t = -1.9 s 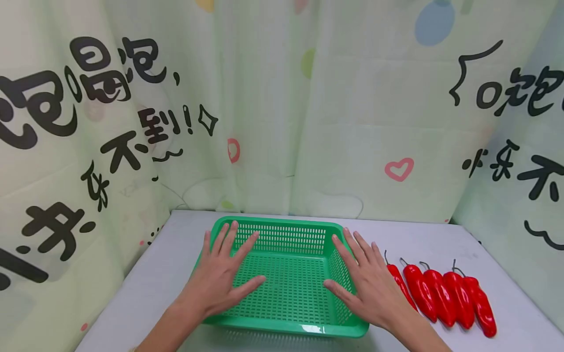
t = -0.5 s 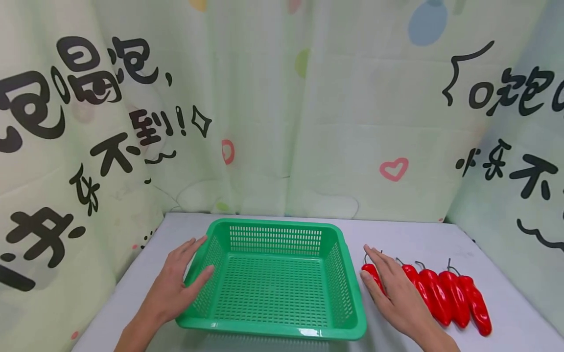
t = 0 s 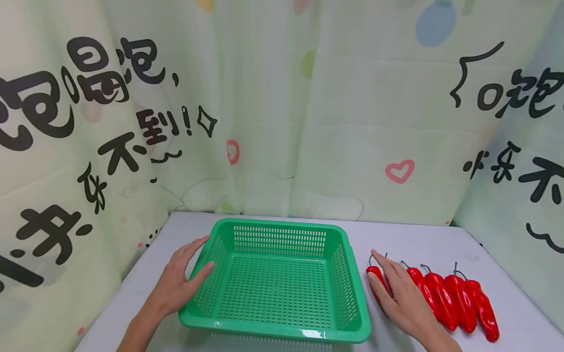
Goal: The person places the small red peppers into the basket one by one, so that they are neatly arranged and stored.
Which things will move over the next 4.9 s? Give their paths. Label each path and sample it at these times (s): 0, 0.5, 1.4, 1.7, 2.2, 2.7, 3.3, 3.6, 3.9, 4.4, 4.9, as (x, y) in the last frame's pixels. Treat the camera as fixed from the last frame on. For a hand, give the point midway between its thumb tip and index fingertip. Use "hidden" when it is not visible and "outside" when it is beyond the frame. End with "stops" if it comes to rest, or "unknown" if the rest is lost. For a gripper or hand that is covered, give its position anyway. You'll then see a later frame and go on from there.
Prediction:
right hand: (373, 263) (374, 266) (371, 279) (372, 280) (372, 280) (373, 280) (373, 279) (375, 278) (376, 275) (378, 269) (378, 262)

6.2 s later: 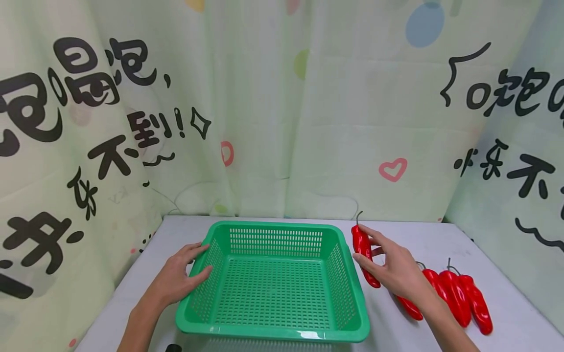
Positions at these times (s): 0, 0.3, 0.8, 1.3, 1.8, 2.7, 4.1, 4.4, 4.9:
small red pepper: (364, 253) (357, 250) (344, 243) (336, 240) (326, 237) (316, 232) (281, 239) (274, 243) (267, 245)
right hand: (362, 243) (357, 239) (344, 231) (335, 228) (326, 226) (316, 222) (279, 230) (271, 234) (265, 236)

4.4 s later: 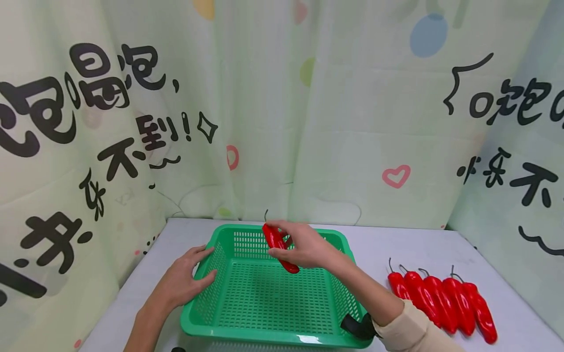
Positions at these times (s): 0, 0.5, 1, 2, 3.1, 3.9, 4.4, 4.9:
small red pepper: (279, 246) (272, 248) (262, 254) (253, 262) (245, 276) (236, 292) stops
right hand: (276, 237) (269, 239) (260, 245) (251, 257) (243, 270) (241, 271) (244, 268) (249, 252)

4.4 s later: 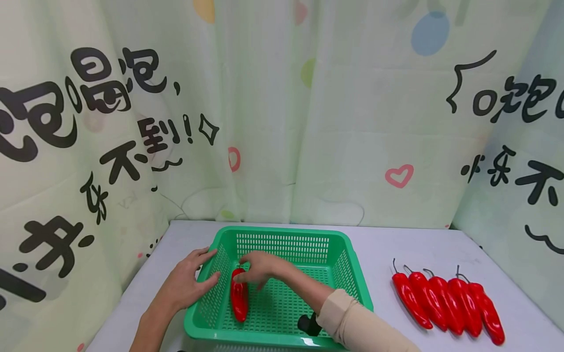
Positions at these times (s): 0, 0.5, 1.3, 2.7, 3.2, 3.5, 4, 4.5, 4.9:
right hand: (246, 270) (251, 254) (262, 242) (294, 231) (305, 234) (311, 237) (321, 241) (333, 244) (349, 246)

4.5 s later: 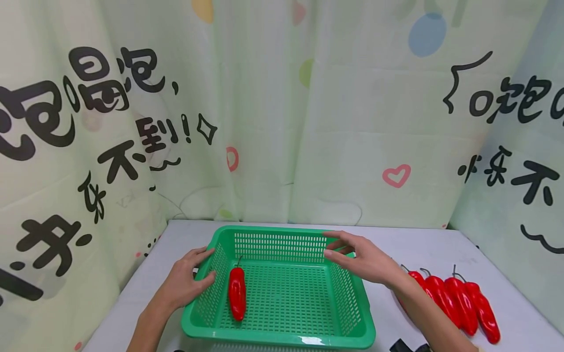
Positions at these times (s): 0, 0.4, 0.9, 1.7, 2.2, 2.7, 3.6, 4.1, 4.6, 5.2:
right hand: (330, 243) (346, 245) (363, 250) (380, 258) (390, 262) (397, 267) (403, 275) (400, 282) (396, 286) (395, 286)

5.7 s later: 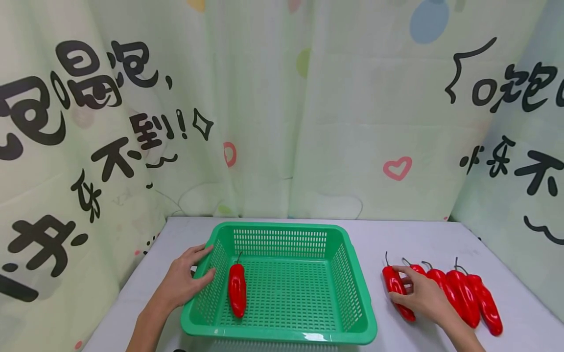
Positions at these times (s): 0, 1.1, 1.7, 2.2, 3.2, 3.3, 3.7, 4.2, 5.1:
small red pepper: (397, 290) (397, 280) (394, 273) (390, 267) (375, 254) (373, 253) (365, 250) (356, 247) (339, 245)
right hand: (396, 280) (398, 268) (396, 262) (392, 255) (377, 244) (374, 243) (367, 241) (359, 237) (340, 234)

